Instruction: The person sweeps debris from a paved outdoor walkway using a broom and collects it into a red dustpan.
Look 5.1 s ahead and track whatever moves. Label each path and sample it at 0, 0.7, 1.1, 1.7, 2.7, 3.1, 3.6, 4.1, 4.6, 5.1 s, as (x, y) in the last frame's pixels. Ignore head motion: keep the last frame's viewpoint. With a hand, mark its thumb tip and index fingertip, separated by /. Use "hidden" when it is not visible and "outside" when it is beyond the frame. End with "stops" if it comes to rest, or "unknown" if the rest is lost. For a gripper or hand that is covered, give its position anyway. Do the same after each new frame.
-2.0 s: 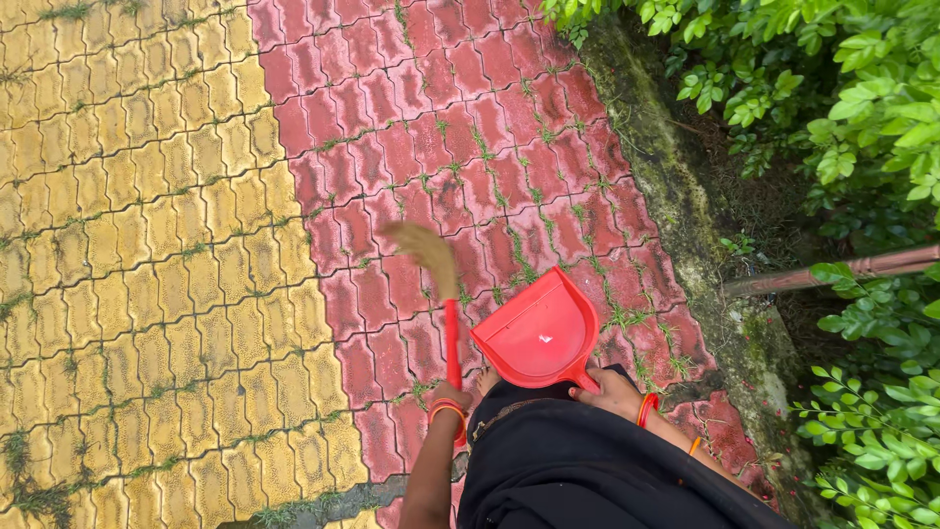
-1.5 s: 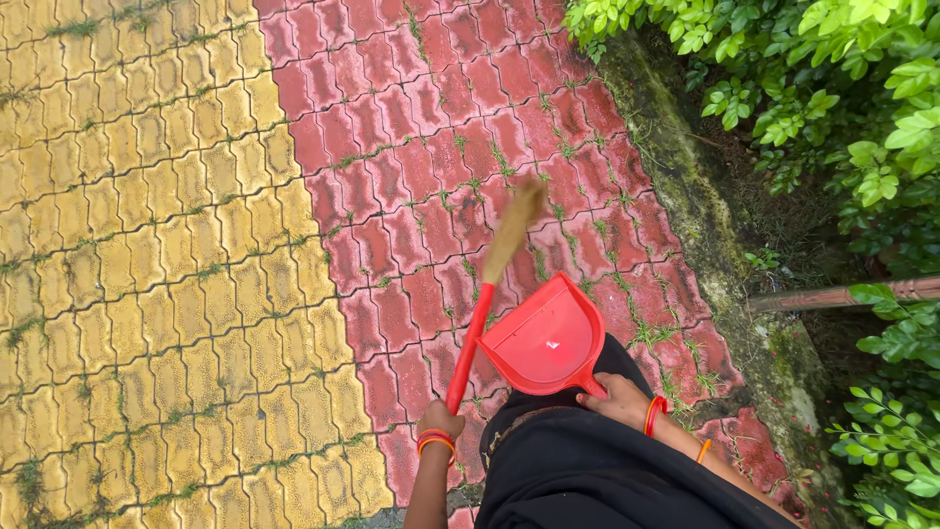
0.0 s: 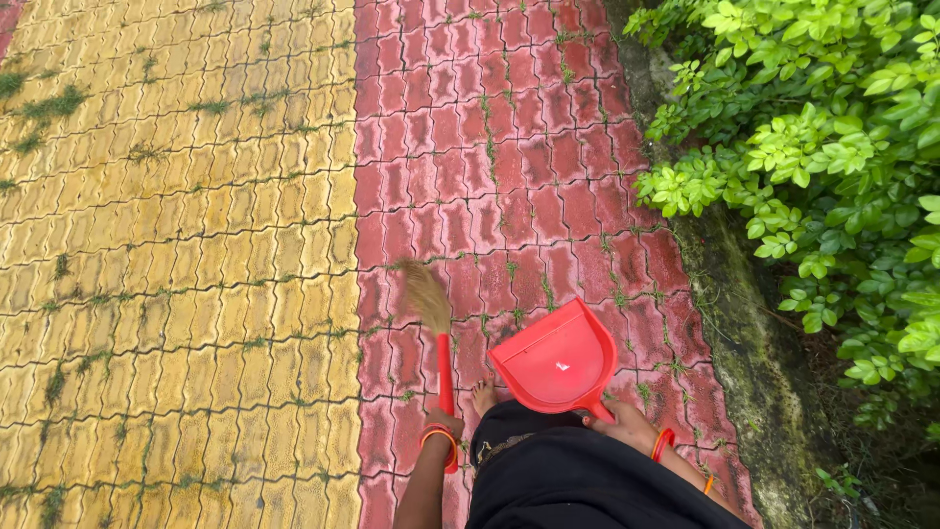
grass broom with red handle: (442, 335) (445, 264) (397, 245) (511, 249) (568, 172) (443, 148) (415, 136) (501, 120) (403, 82) (529, 50)
red plastic dustpan: (557, 361) (506, 311) (504, 305) (507, 224) (531, 191) (498, 181) (485, 163) (459, 132) (485, 82) (486, 62)
left hand: (460, 417)/(454, 424) (397, 370)/(389, 363) (405, 322)/(400, 324) (447, 328)/(440, 322) (490, 250)/(484, 243) (400, 232)/(391, 232) (418, 195)/(416, 201) (438, 208)/(429, 208) (430, 131)/(425, 138) (484, 108)/(481, 108)
right hand: (585, 421)/(586, 414) (523, 361)/(532, 357) (516, 354)/(527, 360) (526, 272)/(540, 276) (544, 233)/(552, 233) (510, 216)/(527, 221) (493, 197)/(508, 207) (472, 159)/(488, 166) (505, 105)/(512, 114) (500, 80)/(514, 82)

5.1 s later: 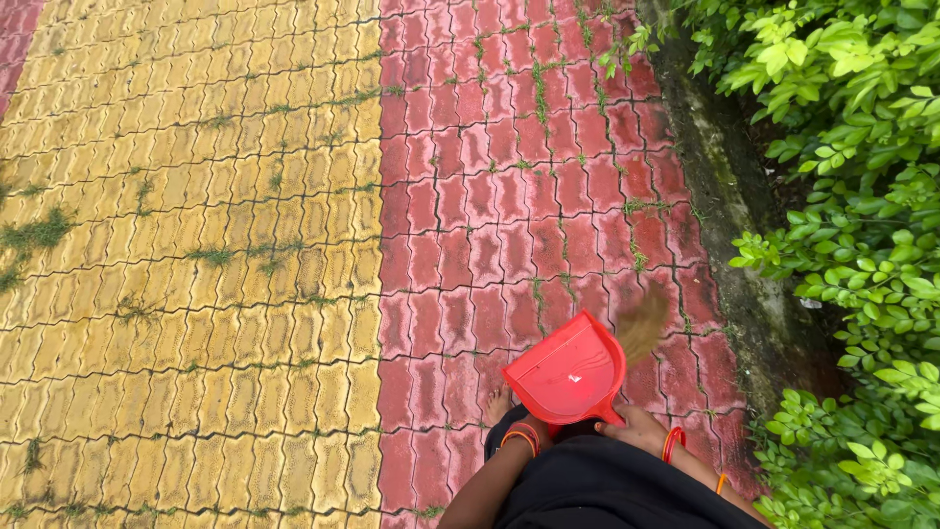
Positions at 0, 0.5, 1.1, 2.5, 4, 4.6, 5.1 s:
grass broom with red handle: (624, 350) (439, 276) (466, 286) (617, 231) (437, 115) (510, 113) (465, 71)
red plastic dustpan: (568, 372) (533, 326) (516, 319) (573, 218) (532, 154) (529, 130) (539, 76)
left hand: (566, 442)/(556, 420) (409, 384)/(399, 385) (455, 372)/(448, 366) (547, 308)/(531, 300) (410, 196)/(403, 197) (495, 174)/(489, 171) (452, 139)/(437, 144)
right hand: (593, 424)/(607, 406) (549, 379)/(559, 378) (526, 369)/(537, 372) (594, 263)/(602, 272) (541, 188)/(550, 194) (534, 159)/(550, 170) (553, 103)/(569, 111)

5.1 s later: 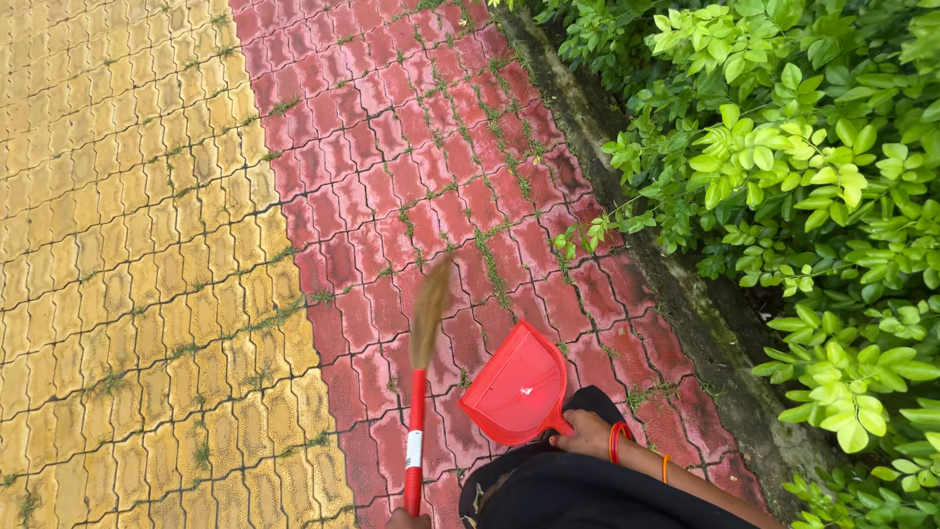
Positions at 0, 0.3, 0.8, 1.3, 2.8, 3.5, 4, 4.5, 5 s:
grass broom with red handle: (419, 373) (358, 385) (456, 335) (327, 306) (373, 295) (438, 247) (397, 252) (396, 219) (318, 224)
red plastic dustpan: (519, 386) (517, 359) (479, 289) (444, 323) (463, 269) (481, 262) (473, 223) (428, 199) (429, 202)
left hand: (431, 508)/(411, 508) (416, 454)/(411, 467) (448, 405)/(436, 403) (351, 404)/(341, 410) (413, 348)/(408, 354) (437, 358)/(424, 358) (421, 323)/(414, 326) (379, 309)/(373, 308) (357, 277)/(354, 285)
right hand: (550, 442)/(570, 433) (545, 411)/(559, 404) (513, 350)/(511, 344) (471, 378)/(478, 387) (493, 320)/(496, 324) (515, 308)/(523, 314) (501, 269)/(503, 275) (453, 245)/(457, 249) (446, 248)/(452, 252)

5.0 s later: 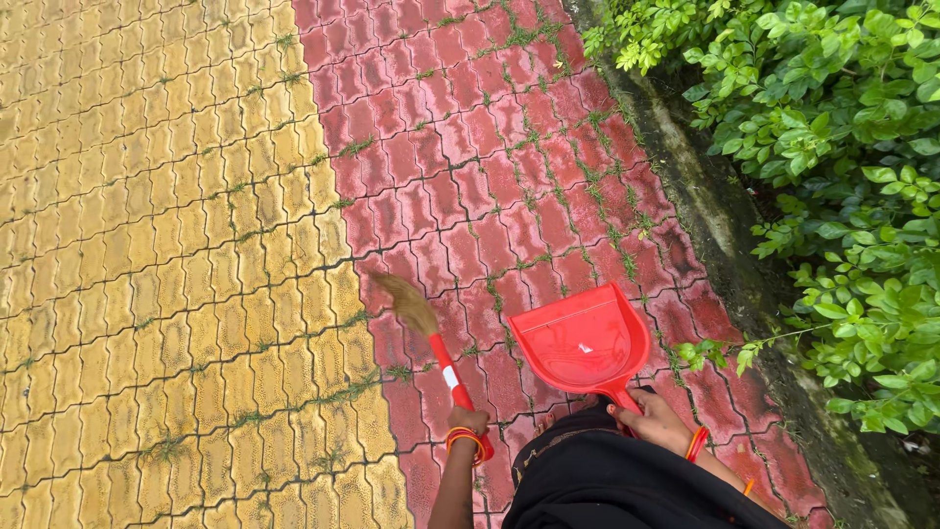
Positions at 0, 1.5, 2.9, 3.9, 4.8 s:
grass broom with red handle: (436, 339) (518, 252) (510, 211) (502, 205) (520, 153)
red plastic dustpan: (582, 341) (569, 211) (510, 190) (503, 192) (523, 132)
left hand: (484, 412)/(477, 418) (537, 325)/(524, 324) (478, 300)/(469, 298) (497, 279)/(484, 277) (527, 220)/(510, 218)
right hand: (611, 409)/(613, 410) (608, 259)/(606, 264) (544, 231)/(544, 230) (530, 230)/(539, 239) (559, 169)/(566, 174)

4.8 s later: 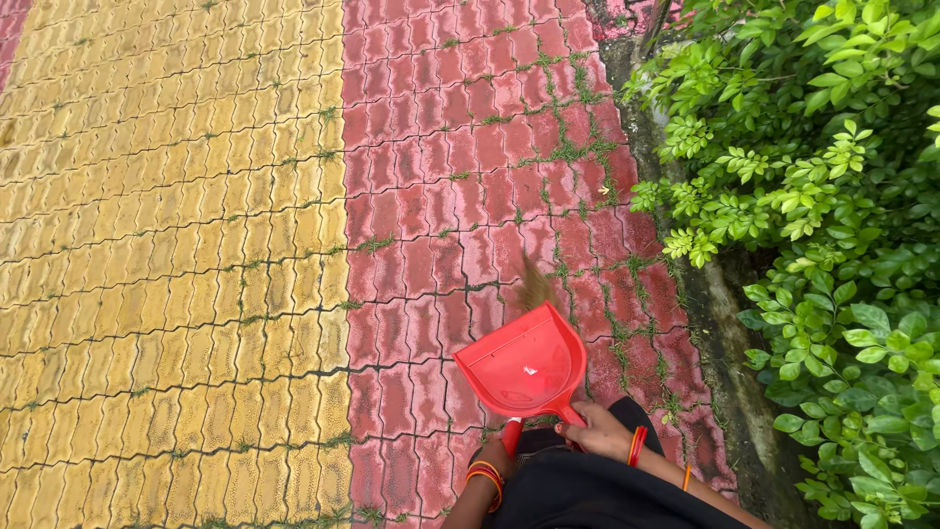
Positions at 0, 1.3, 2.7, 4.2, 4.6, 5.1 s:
grass broom with red handle: (524, 360) (486, 317) (429, 239) (520, 225) (437, 197) (363, 182)
red plastic dustpan: (524, 363) (470, 307) (509, 258) (511, 220) (484, 206) (470, 193)
left hand: (516, 456)/(499, 440) (437, 403)/(426, 393) (445, 330)/(437, 329) (499, 303)/(483, 285) (406, 298)/(397, 296) (384, 245)/(381, 249)
right hand: (557, 428)/(565, 433) (486, 366)/(492, 374) (532, 309)/(534, 311) (527, 271)/(532, 276) (500, 251)/(505, 257) (480, 235)/(486, 245)

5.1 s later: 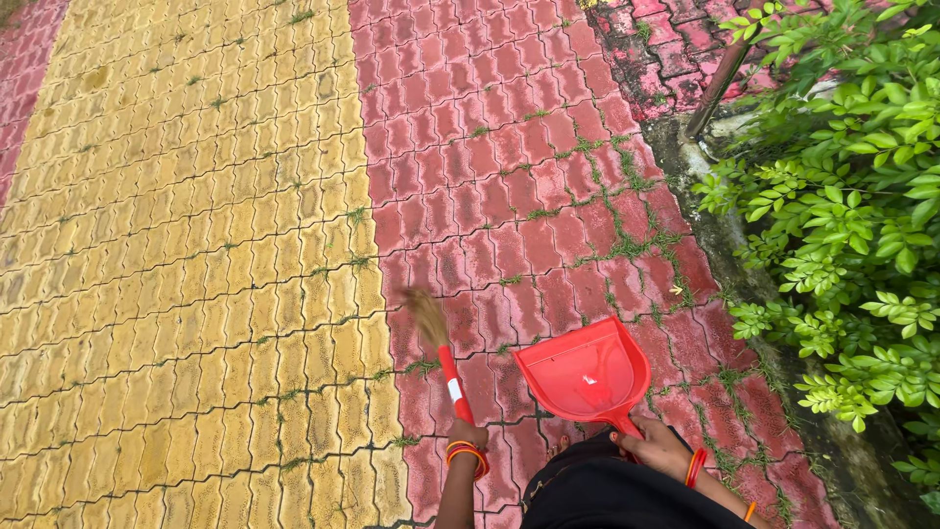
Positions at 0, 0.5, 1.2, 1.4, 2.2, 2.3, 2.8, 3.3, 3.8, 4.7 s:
grass broom with red handle: (444, 350) (574, 367) (433, 346) (503, 336) (506, 255) (511, 256) (571, 233) (423, 219) (557, 197) (450, 196)
red plastic dustpan: (585, 372) (561, 369) (540, 327) (549, 304) (587, 268) (590, 263) (577, 230) (571, 228) (548, 222) (534, 209)
left hand: (480, 430)/(473, 431) (541, 470)/(525, 454) (494, 386)/(493, 396) (540, 393)/(527, 399) (542, 346)/(530, 356) (548, 338)/(529, 345) (544, 322)/(530, 317) (463, 280)/(458, 290) (526, 264)/(526, 265) (474, 258)/(466, 260)
right hand: (610, 434)/(617, 443) (587, 433)/(594, 441) (572, 385)/(573, 384) (584, 359)/(584, 357) (619, 318)/(621, 318) (619, 310)/(621, 316) (600, 279)/(602, 282) (582, 274)/(585, 278) (556, 266)/(563, 274) (542, 250)/(551, 259)

